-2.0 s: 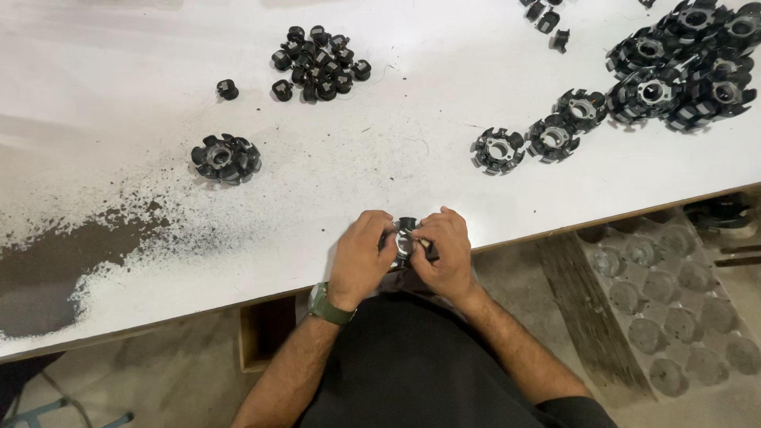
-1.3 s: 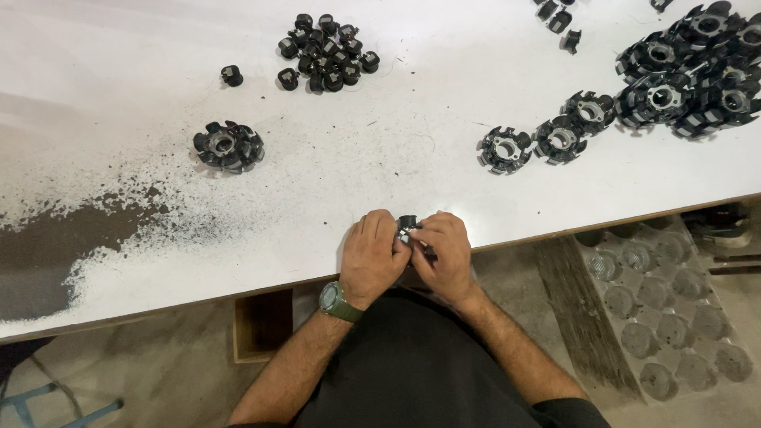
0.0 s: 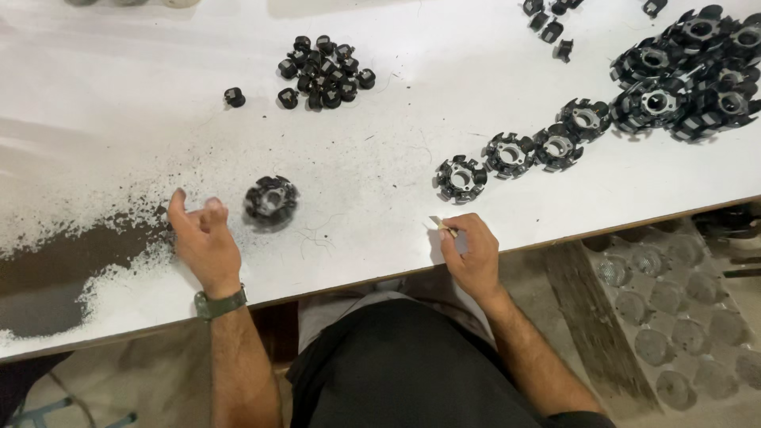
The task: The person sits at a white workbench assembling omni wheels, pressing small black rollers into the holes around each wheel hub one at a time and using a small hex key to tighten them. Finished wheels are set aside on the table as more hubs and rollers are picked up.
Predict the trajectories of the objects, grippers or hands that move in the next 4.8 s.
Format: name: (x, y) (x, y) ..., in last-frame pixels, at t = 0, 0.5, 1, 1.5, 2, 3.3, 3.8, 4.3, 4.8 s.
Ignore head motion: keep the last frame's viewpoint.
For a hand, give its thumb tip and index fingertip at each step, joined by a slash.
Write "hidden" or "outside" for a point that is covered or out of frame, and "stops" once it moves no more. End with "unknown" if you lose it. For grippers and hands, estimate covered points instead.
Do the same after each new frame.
black spoked wheel hub with metal centre: (271, 201) (302, 221) (392, 258) (389, 251) stops
black spoked wheel hub with metal centre: (272, 210) (302, 230) (288, 234) stops
small blade tool with cream taped handle: (444, 226) (445, 225) (446, 226) (439, 237) (415, 240) (411, 252) (411, 254) (422, 251) (419, 244)
left hand: (219, 185)/(178, 174) (324, 240)/(287, 177) (399, 287)/(408, 219) (399, 257)/(398, 241) (391, 250)/(387, 240) (396, 247)/(389, 245) (392, 250)/(385, 248) (371, 235)/(363, 224) (390, 243)/(383, 236)
right hand: (444, 231)/(449, 222) (446, 231)/(451, 222) (446, 230)/(450, 222) (438, 241)/(440, 233) (410, 243)/(411, 233) (409, 255)/(409, 245) (409, 259)/(410, 247) (418, 252)/(421, 244) (412, 243)/(417, 234)

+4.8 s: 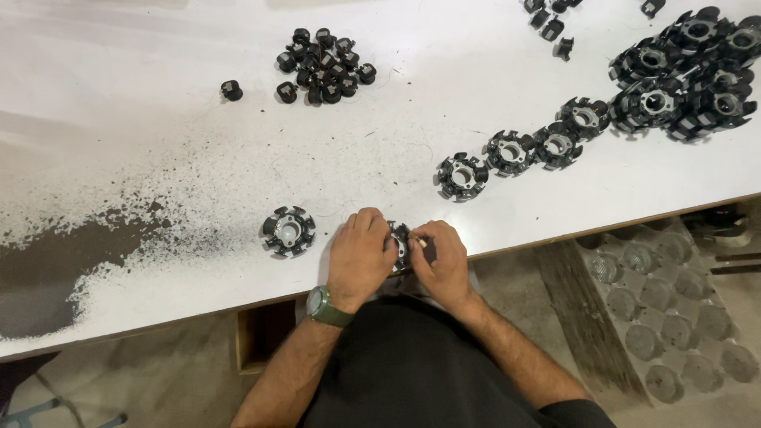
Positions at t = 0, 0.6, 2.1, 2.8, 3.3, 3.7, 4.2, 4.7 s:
black spoked wheel hub with metal centre: (395, 247) (392, 248) (398, 253) (399, 256) (397, 255) (396, 255) (396, 254) (423, 239)
small blade tool with cream taped handle: (420, 241) (418, 240) (416, 252) (416, 254) (414, 255) (411, 256) (411, 259) (438, 236)
left hand: (391, 241)/(384, 233) (382, 239)/(382, 231) (384, 245)/(382, 236) (383, 252)/(381, 240) (382, 253)/(379, 243) (382, 253)/(378, 243) (380, 252)/(378, 243) (320, 242)/(318, 241)
right hand: (412, 241)/(417, 232) (412, 241)/(418, 232) (409, 254)/(412, 245) (409, 255)/(411, 246) (407, 257)/(411, 248) (403, 259)/(405, 249) (402, 259)/(403, 250) (430, 239)/(436, 231)

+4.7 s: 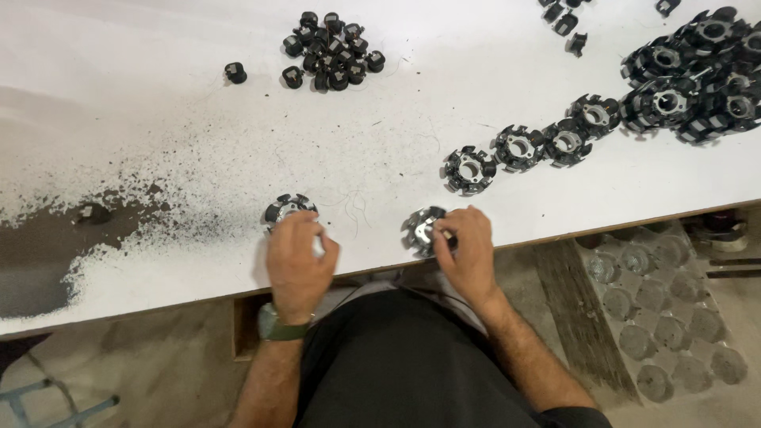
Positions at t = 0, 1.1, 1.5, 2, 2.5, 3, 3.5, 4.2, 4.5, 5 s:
black spoked wheel hub with metal centre: (427, 232) (459, 185) stops
black spoked wheel hub with metal centre: (290, 219) (291, 222) (234, 222) (379, 242) (389, 242) stops
small blade tool with cream taped handle: (442, 229) (434, 214) (325, 286) (439, 219) (411, 231) (415, 231) (418, 234) (414, 254) stops
left hand: (322, 231)/(320, 230) (307, 243)/(268, 198) (260, 233)/(212, 199) (393, 268)/(373, 235) (396, 240)/(389, 233) (371, 239)/(365, 229) (380, 246)/(374, 241) (390, 247)/(386, 237) (387, 245)/(385, 237) (392, 241)/(386, 238)
right hand: (434, 232)/(440, 224) (432, 219)/(438, 209) (324, 295)/(318, 287) (440, 228)/(445, 216) (408, 235)/(412, 222) (407, 235)/(415, 223) (410, 234)/(416, 224) (407, 253)/(411, 242) stops

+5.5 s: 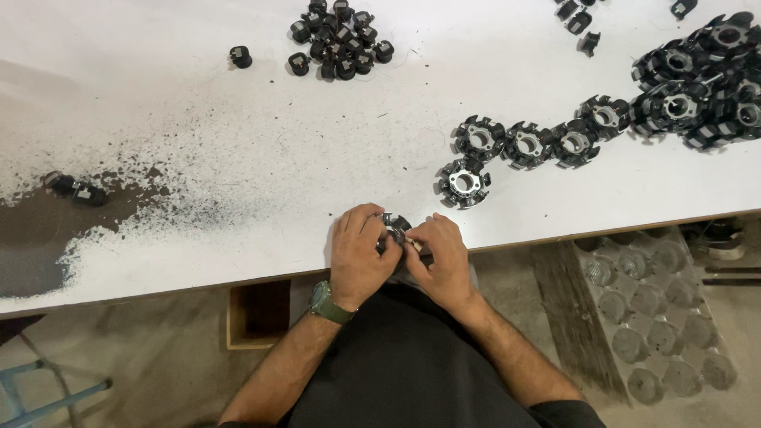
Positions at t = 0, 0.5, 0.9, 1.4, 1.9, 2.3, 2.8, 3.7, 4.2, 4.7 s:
small blade tool with cream taped handle: (415, 245) (412, 245) (410, 241) (417, 245) (414, 243) (413, 243) (412, 239) (415, 228) (416, 230) (420, 236)
left hand: (389, 237)/(382, 236) (388, 237)/(386, 229) (392, 241)/(389, 236) (390, 234)/(384, 233) (390, 235)/(384, 233) (391, 236)/(384, 235) (379, 228)/(374, 229) (380, 232)/(378, 214) (375, 229)/(377, 222) (380, 228)/(380, 221)
right hand: (408, 246)/(410, 235) (406, 246)/(406, 234) (405, 245)/(407, 233) (409, 247)/(411, 235) (408, 246)/(408, 235) (405, 245)/(407, 234) (406, 243)/(407, 233) (406, 230)/(412, 220) (406, 231)/(412, 219) (409, 238)/(416, 226)

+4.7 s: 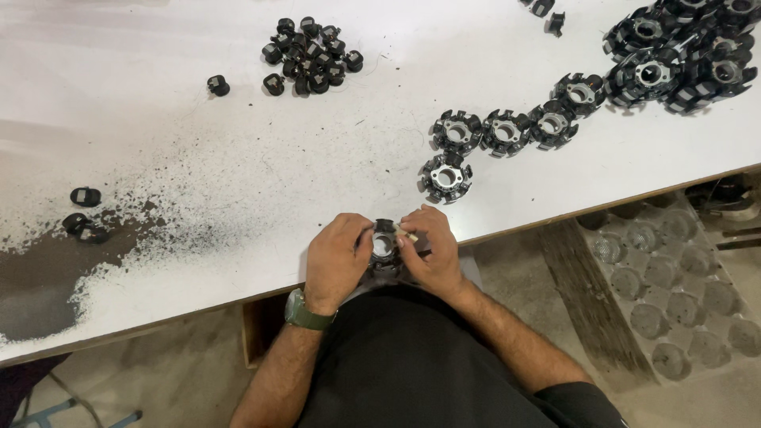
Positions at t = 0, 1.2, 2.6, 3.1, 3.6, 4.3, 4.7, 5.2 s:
black spoked wheel hub with metal centre: (457, 132) (457, 132) (551, 121) (552, 123) (590, 66) (695, 137) (698, 108) (691, 115)
black spoked wheel hub with metal centre: (445, 178) (445, 178) (445, 178) (461, 127) (458, 135) (485, 124) (602, 48) (610, 45)
black spoked wheel hub with metal centre: (382, 244) (385, 244) (437, 184) (458, 118) (460, 128) (487, 116) (607, 35) (619, 32)
black spoked wheel hub with metal centre: (505, 132) (505, 132) (544, 131) (545, 134) (581, 78) (676, 146) (679, 122) (691, 119)
black spoked wheel hub with metal centre: (553, 124) (553, 124) (553, 124) (546, 136) (577, 81) (670, 150) (671, 128) (681, 127)
black spoked wheel hub with metal centre: (579, 94) (579, 94) (579, 94) (579, 94) (579, 94) (659, 155) (662, 135) (672, 134)
small blade tool with cream taped handle: (409, 235) (398, 245) (483, 204) stops
left hand: (370, 232)/(369, 225) (371, 248)/(368, 238) (455, 208)/(444, 154) (479, 148)/(461, 86) (477, 157)/(461, 97) (494, 151)/(489, 84) (599, 86)/outside (461, 180)/(474, 152)
right hand: (400, 238)/(405, 226) (391, 247)/(389, 239) (514, 142)/(541, 124) (515, 141)/(554, 122) (550, 85)/(584, 60) (642, 143)/(714, 122) (652, 116)/outside (669, 113)/outside

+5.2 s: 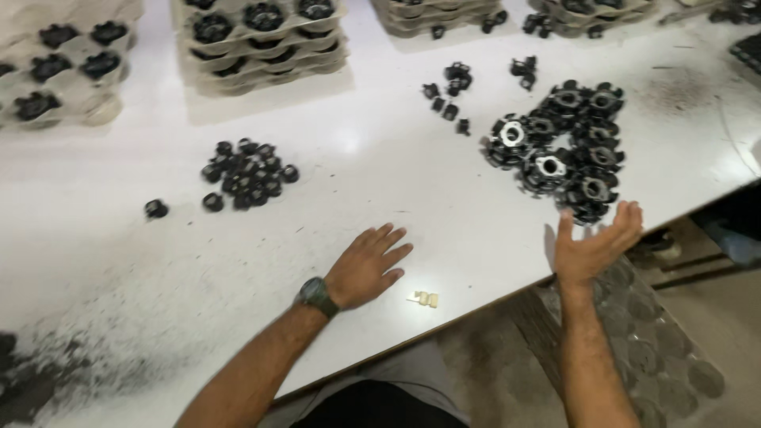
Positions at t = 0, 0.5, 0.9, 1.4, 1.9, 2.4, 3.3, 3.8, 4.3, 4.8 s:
small blade tool with cream taped handle: (423, 298) (423, 309) (434, 279) (437, 281) (442, 285) (379, 324) (361, 329) (370, 318) (351, 328) (363, 343)
small black roller: outside outside outside (175, 359) (330, 334) (330, 334) (336, 358) (341, 350) stops
small black roller: outside outside outside (241, 293) (339, 293) stops
small black roller: hidden outside (80, 384) (205, 353) (306, 328) (311, 329) (299, 326) stops
left hand: (403, 271)/(412, 243) (282, 411)/(274, 379) (26, 347)/outside (277, 320)/(255, 279) (320, 317)/(303, 282) (321, 335)/(304, 318) (343, 373)/(337, 351) (336, 360)/(336, 345) (338, 361)/(338, 347) (339, 369)/(331, 357)
right hand: (564, 199)/(634, 184) (421, 304)/(424, 291) (429, 276)/(443, 254) (442, 284)/(453, 260) (447, 286)/(456, 273) (389, 324)/(393, 308) (374, 328)/(376, 316) (390, 314)/(383, 305) (361, 365)/(357, 335) (368, 351)/(365, 346)

